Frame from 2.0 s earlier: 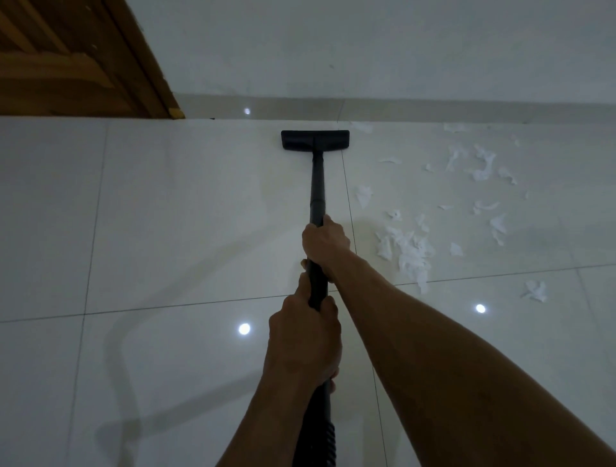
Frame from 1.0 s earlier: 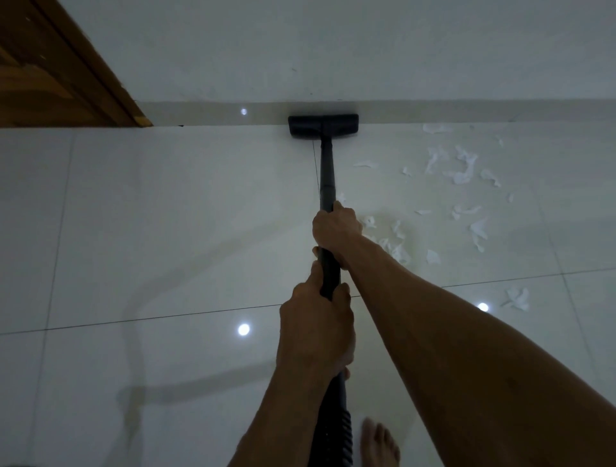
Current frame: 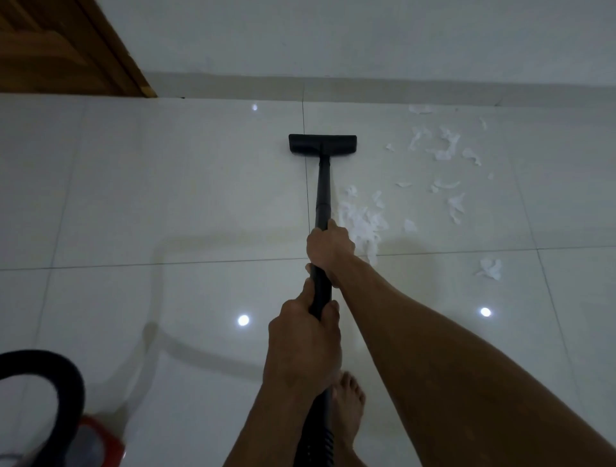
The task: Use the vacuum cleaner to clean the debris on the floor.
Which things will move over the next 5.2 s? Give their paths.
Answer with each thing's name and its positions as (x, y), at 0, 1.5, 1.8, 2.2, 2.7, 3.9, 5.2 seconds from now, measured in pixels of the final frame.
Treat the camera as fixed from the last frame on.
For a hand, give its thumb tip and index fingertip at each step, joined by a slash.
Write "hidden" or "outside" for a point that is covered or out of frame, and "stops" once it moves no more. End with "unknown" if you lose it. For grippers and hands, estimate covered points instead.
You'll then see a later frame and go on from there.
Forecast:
black vacuum wand with floor nozzle: (323, 212) outside outside outside outside (383, 249) (430, 131)
left hand: (333, 297)/(319, 275) outside outside outside outside (412, 343)/(397, 334) (459, 182)/(445, 177)
right hand: (319, 236)/(322, 230) outside/(336, 442) outside outside outside (374, 270)/(377, 260) (418, 160)/(413, 160)

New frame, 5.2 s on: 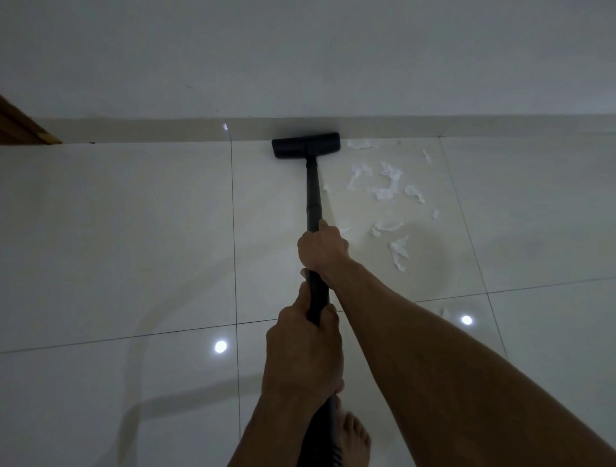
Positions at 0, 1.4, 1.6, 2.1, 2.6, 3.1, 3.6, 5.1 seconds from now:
black vacuum wand with floor nozzle: (314, 214) (395, 404) (410, 440) outside outside outside outside (511, 442)
left hand: (327, 299)/(321, 283) outside outside outside outside outside outside outside
right hand: (313, 238)/(315, 233) (387, 408)/(384, 385) (394, 442)/(393, 413) outside outside outside outside (488, 450)/(468, 424)

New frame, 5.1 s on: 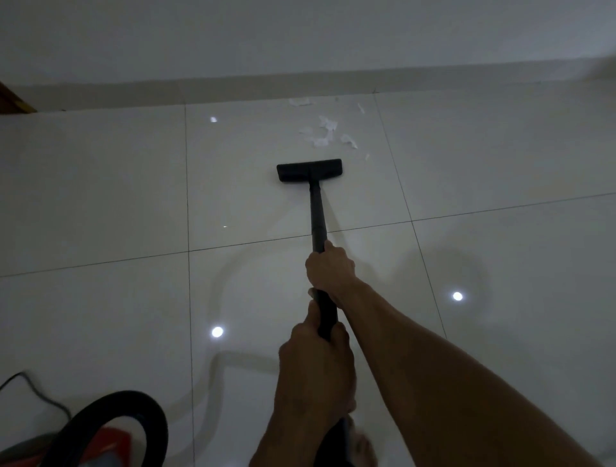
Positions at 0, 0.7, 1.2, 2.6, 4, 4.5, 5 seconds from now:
black vacuum wand with floor nozzle: (319, 236) (293, 142) (287, 110) (351, 122) (372, 240) (373, 219) (369, 147)
left hand: (333, 315)/(330, 307) (307, 192)/(302, 189) (295, 153)/(293, 153) (374, 163)/(370, 169) (395, 310)/(386, 308) (395, 280)/(387, 280) (384, 192)/(379, 197)
right hand: (320, 259)/(320, 256) (293, 168)/(298, 166) (287, 133)/(293, 134) (352, 145)/(351, 147) (369, 262)/(368, 258) (366, 239)/(368, 238) (364, 172)/(366, 172)

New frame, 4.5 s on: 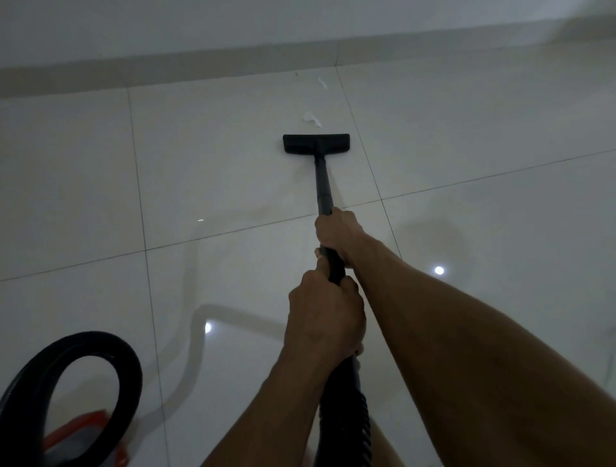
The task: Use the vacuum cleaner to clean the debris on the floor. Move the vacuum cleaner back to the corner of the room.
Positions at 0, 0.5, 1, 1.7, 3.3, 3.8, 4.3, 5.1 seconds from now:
black vacuum wand with floor nozzle: (324, 200) (318, 121) (314, 69) (280, 100) hidden outside outside outside
left hand: (345, 266)/(339, 266) (333, 169)/(329, 176) (330, 106)/(328, 123) (289, 145)/(287, 149) unknown
right hand: (321, 223)/(326, 222) (317, 150)/(322, 150) (316, 101)/(319, 103) (284, 130)/(288, 134) unknown

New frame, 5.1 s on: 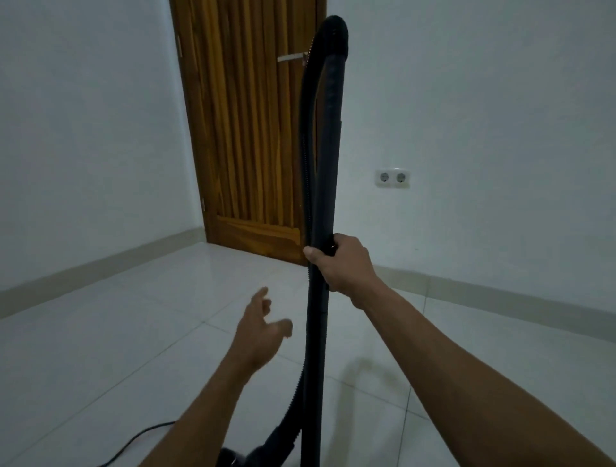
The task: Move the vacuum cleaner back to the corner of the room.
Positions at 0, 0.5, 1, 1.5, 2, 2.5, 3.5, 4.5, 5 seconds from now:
black vacuum wand with floor nozzle: (321, 236) (321, 251) (319, 261) (311, 296) (316, 314) (293, 322) (290, 349) (290, 352) (288, 355)
left hand: (290, 327)/(268, 288) (340, 416)/(313, 370) (326, 409)/(308, 383) (325, 402)/(301, 371) (322, 442)/(293, 410) (315, 466)/(285, 404) outside outside outside
right hand: (302, 245)/(321, 242) (304, 249)/(321, 243) (306, 278)/(329, 258) (289, 331)/(289, 333) (296, 338)/(296, 337) (282, 354)/(292, 335) (273, 364)/(295, 336) (270, 365)/(296, 337) (269, 367)/(297, 338)

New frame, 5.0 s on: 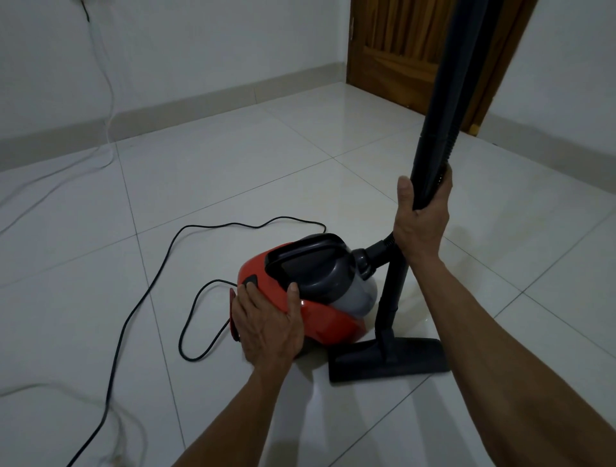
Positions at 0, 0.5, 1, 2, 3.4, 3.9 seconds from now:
black vacuum wand with floor nozzle: (427, 173) (429, 174) (429, 176) (431, 175) (425, 151) (421, 61)
red and black vacuum canister: (304, 291) (304, 291) (304, 291) (304, 291) (305, 288) (281, 227)
left hand: (292, 285)/(249, 282) (291, 287)/(249, 280) (291, 287)/(250, 281) (290, 288)/(249, 280) (317, 228)/(310, 224) (303, 142)/(294, 147)
right hand: (405, 176)/(441, 163) (405, 178)/(442, 164) (406, 178)/(444, 164) (407, 179)/(445, 164) (402, 156)/(439, 138) (394, 68)/(429, 58)

